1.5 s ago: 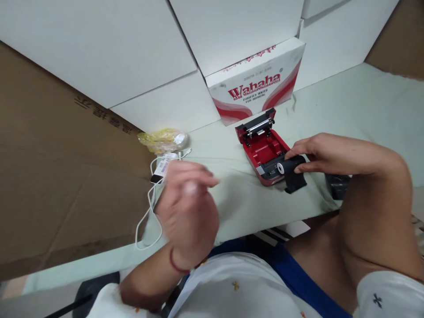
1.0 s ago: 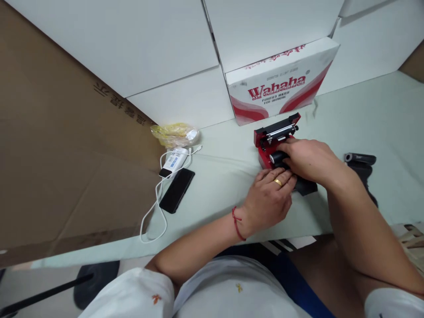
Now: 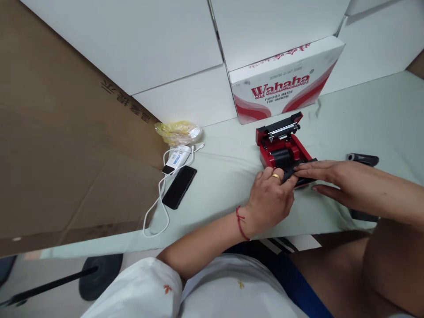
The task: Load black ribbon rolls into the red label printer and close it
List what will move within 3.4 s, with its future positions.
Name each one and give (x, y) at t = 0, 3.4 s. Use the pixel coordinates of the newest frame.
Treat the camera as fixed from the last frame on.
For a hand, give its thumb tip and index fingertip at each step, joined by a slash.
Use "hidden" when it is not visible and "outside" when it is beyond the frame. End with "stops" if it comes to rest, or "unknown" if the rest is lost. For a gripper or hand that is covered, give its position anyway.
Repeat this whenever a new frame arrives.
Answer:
red label printer: (284, 155) (275, 159)
left hand: (291, 189)/(296, 176) (245, 157)/(242, 169)
right hand: (313, 182)/(291, 174) (375, 180)/(357, 172)

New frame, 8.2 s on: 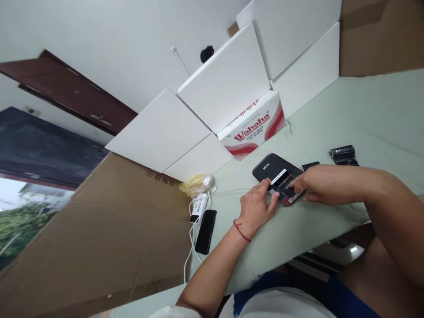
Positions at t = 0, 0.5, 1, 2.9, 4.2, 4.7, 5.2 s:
glossy black ribbon roll: (347, 163) (347, 163) (347, 163) (275, 175) (335, 168) (335, 168) hidden
glossy black ribbon roll: (342, 152) (342, 152) (342, 152) (342, 152) (344, 149) (362, 146) (286, 173)
left hand: (278, 193)/(272, 180) (270, 187)/(251, 171) (273, 189)/(249, 171) (245, 189)/(248, 192) (249, 197)/(255, 200) stops

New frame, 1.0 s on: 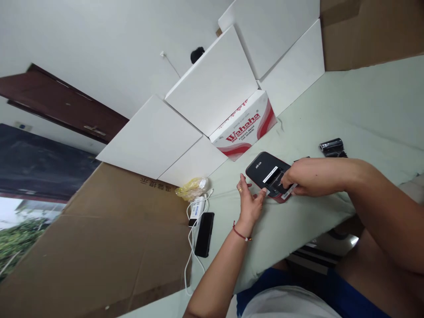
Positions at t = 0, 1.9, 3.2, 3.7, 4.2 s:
glossy black ribbon roll: (336, 155) (268, 174) (325, 162) (325, 162) hidden
glossy black ribbon roll: (331, 145) (331, 145) (333, 143) (348, 139) (276, 171)
left hand: (266, 187)/(242, 171) (241, 190)/(244, 193) (245, 198)/(251, 200) stops
right hand: (296, 191)/(290, 195) (267, 168)/(266, 172) (325, 148)/(318, 146) (350, 142)/(339, 138) (282, 173)/(272, 175)

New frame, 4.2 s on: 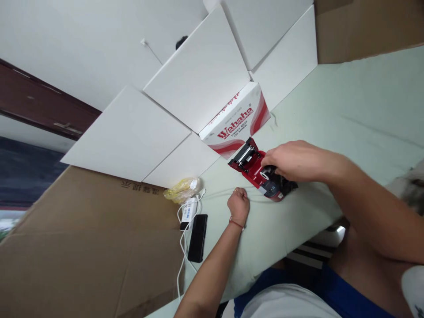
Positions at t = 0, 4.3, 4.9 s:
glossy black ribbon roll: (320, 159) (320, 159) (329, 173)
glossy black ribbon roll: (273, 170) (338, 137) hidden
right hand: (279, 171)/(268, 173) (337, 142)/(323, 138) (334, 171)/(313, 170)

